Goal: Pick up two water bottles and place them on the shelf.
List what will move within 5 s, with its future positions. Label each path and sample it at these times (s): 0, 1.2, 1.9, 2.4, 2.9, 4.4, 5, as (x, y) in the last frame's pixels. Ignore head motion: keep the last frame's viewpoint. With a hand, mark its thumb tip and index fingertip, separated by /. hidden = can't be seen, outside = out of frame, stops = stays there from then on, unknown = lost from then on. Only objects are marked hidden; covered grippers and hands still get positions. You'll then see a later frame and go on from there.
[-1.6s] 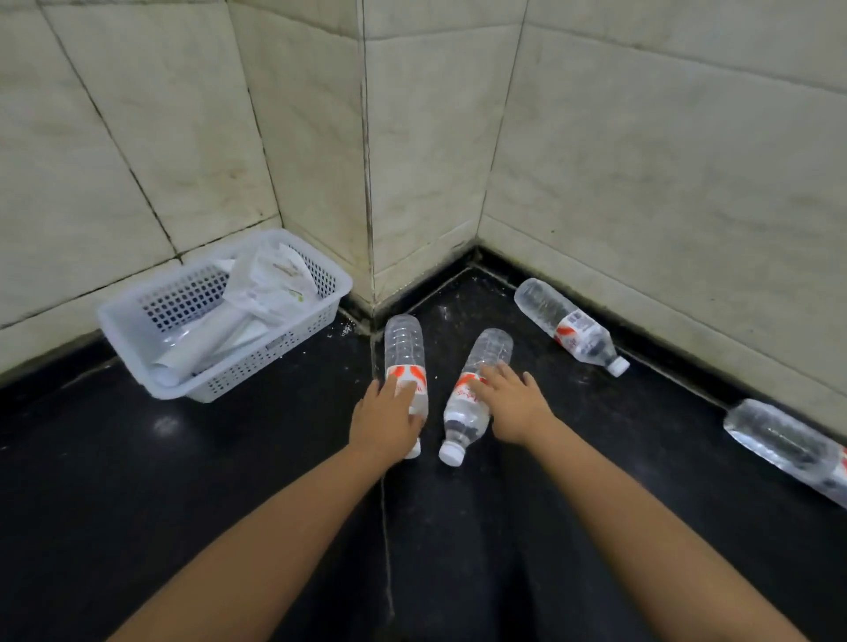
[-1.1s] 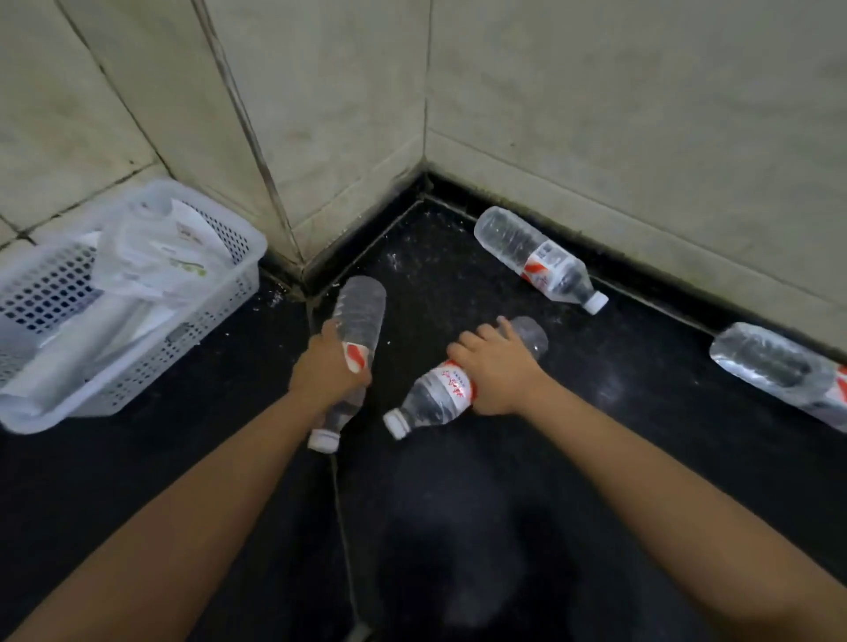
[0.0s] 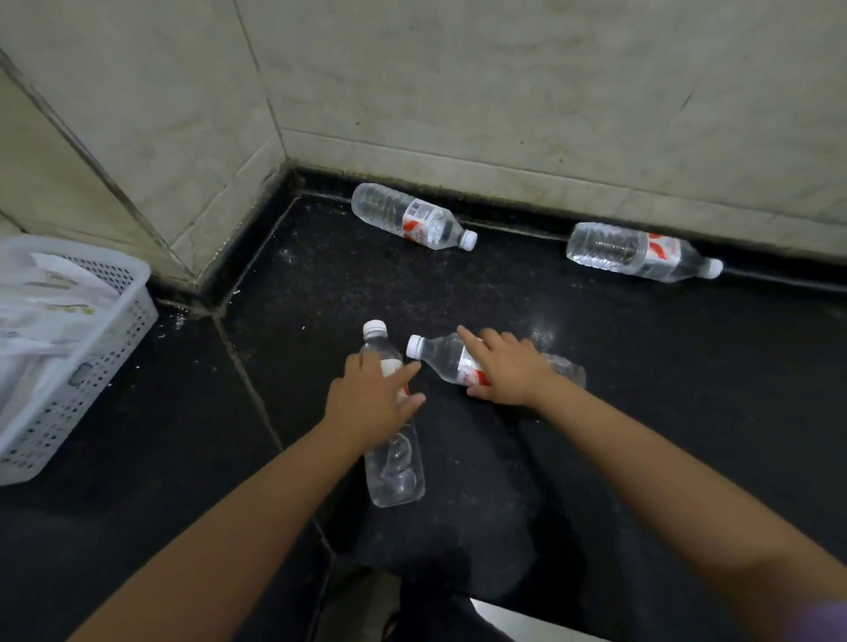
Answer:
clear water bottle with red and white label: (389, 417) (451, 457) outside hidden hidden outside outside
clear water bottle with red and white label: (492, 365) (608, 529) hidden hidden hidden hidden hidden
left hand: (423, 390)/(412, 356) (473, 470)/(471, 402) outside unknown
right hand: (463, 387)/(457, 321) (568, 504)/(591, 429) unknown

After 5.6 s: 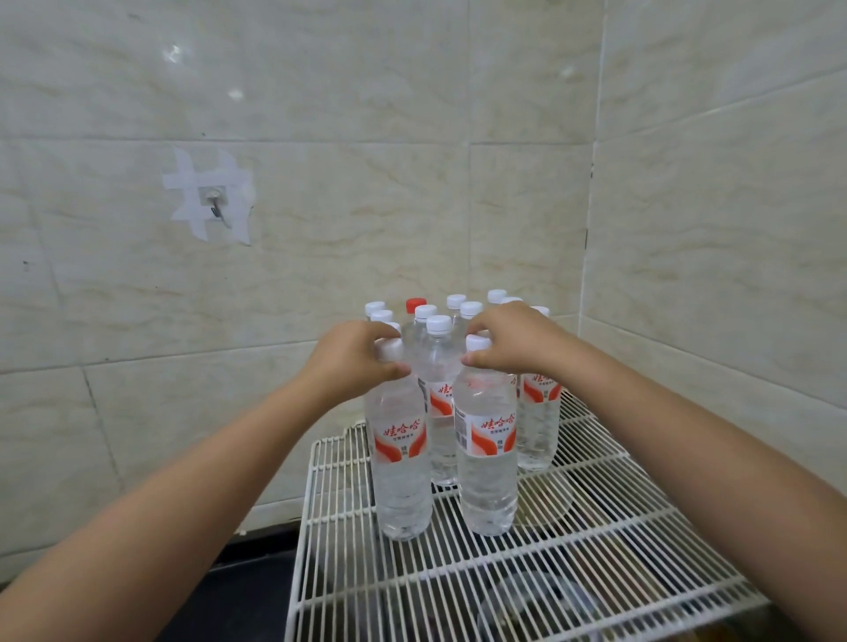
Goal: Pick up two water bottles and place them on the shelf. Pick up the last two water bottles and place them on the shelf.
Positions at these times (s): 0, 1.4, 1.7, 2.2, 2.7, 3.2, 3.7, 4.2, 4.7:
clear water bottle with red and white label: (398, 441) (408, 438) (407, 436) (411, 437) (405, 423) stops
clear water bottle with red and white label: (486, 436) (460, 429) (460, 428) (461, 427) (464, 427) hidden hidden hidden hidden
left hand: (410, 364)/(400, 349) (412, 351)/(398, 327) (408, 352)/(398, 331) (407, 352)/(393, 325) (325, 380)/(336, 359) outside unknown
right hand: (459, 351)/(471, 347) (432, 344)/(435, 331) (428, 343)/(436, 334) (432, 344)/(434, 326) (406, 342)/(409, 328) outside unknown

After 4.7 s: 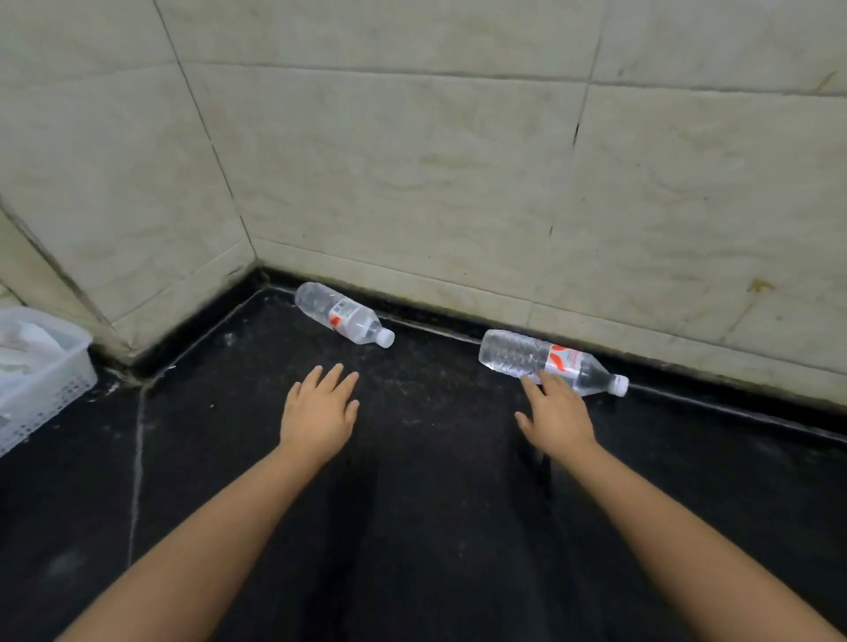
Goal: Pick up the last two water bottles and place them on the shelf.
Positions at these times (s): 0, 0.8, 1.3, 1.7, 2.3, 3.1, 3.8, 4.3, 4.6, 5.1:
clear water bottle with red and white label: (341, 315) (335, 316) (314, 442) (323, 570) (319, 570) (647, 588) hidden hidden hidden hidden
clear water bottle with red and white label: (551, 364) (538, 388) (486, 516) (507, 618) (504, 617) outside hidden hidden hidden hidden
left hand: (355, 395)/(352, 364) (354, 327)/(362, 312) (361, 438)/(345, 410) (352, 629)/(330, 567) (358, 615)/(365, 539) outside/(790, 511) unknown
right hand: (516, 414)/(525, 375) (513, 387)/(515, 355) (470, 573)/(436, 513) outside/(464, 638) (468, 576)/(506, 508) outside unknown

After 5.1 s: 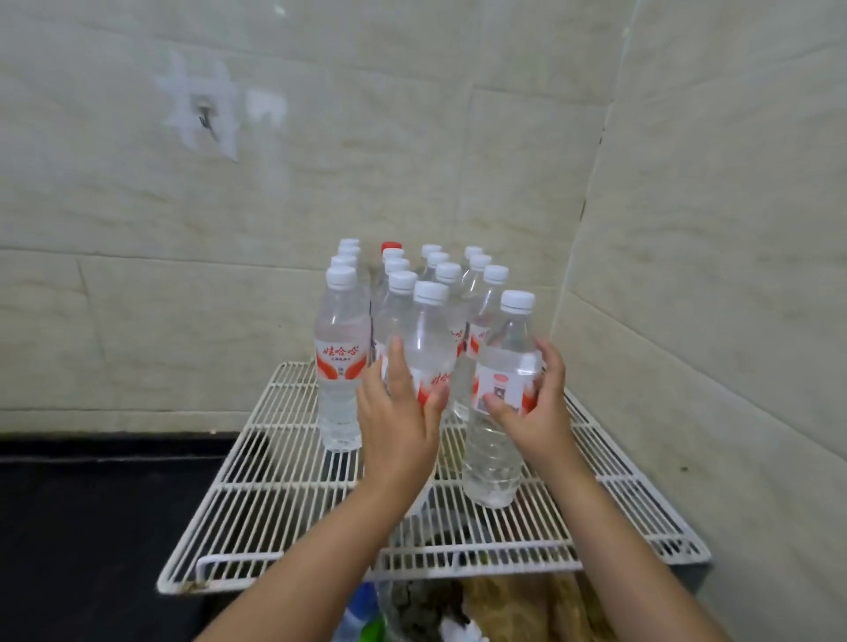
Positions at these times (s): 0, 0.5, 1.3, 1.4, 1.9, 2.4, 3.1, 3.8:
clear water bottle with red and white label: (418, 394) (425, 398) (420, 399) (426, 399) (425, 399) (467, 375) (458, 365) (460, 363)
clear water bottle with red and white label: (502, 400) (511, 406) (549, 421) (554, 423) (509, 408) (519, 379) (508, 368) (505, 365)
left hand: (445, 378)/(410, 329) (428, 352)/(387, 303) (448, 306)/(444, 274) (456, 306)/(452, 274) (457, 314)/(445, 273) (492, 293)/(478, 256) (484, 292)/(477, 256) (423, 352)/(401, 292)
right hand: (482, 395)/(513, 337) (510, 335)/(534, 306) (536, 334)/(527, 309) (548, 342)/(519, 314) (496, 322)/(535, 331) (513, 303)/(518, 298) (504, 299)/(507, 268) (526, 297)/(520, 285)

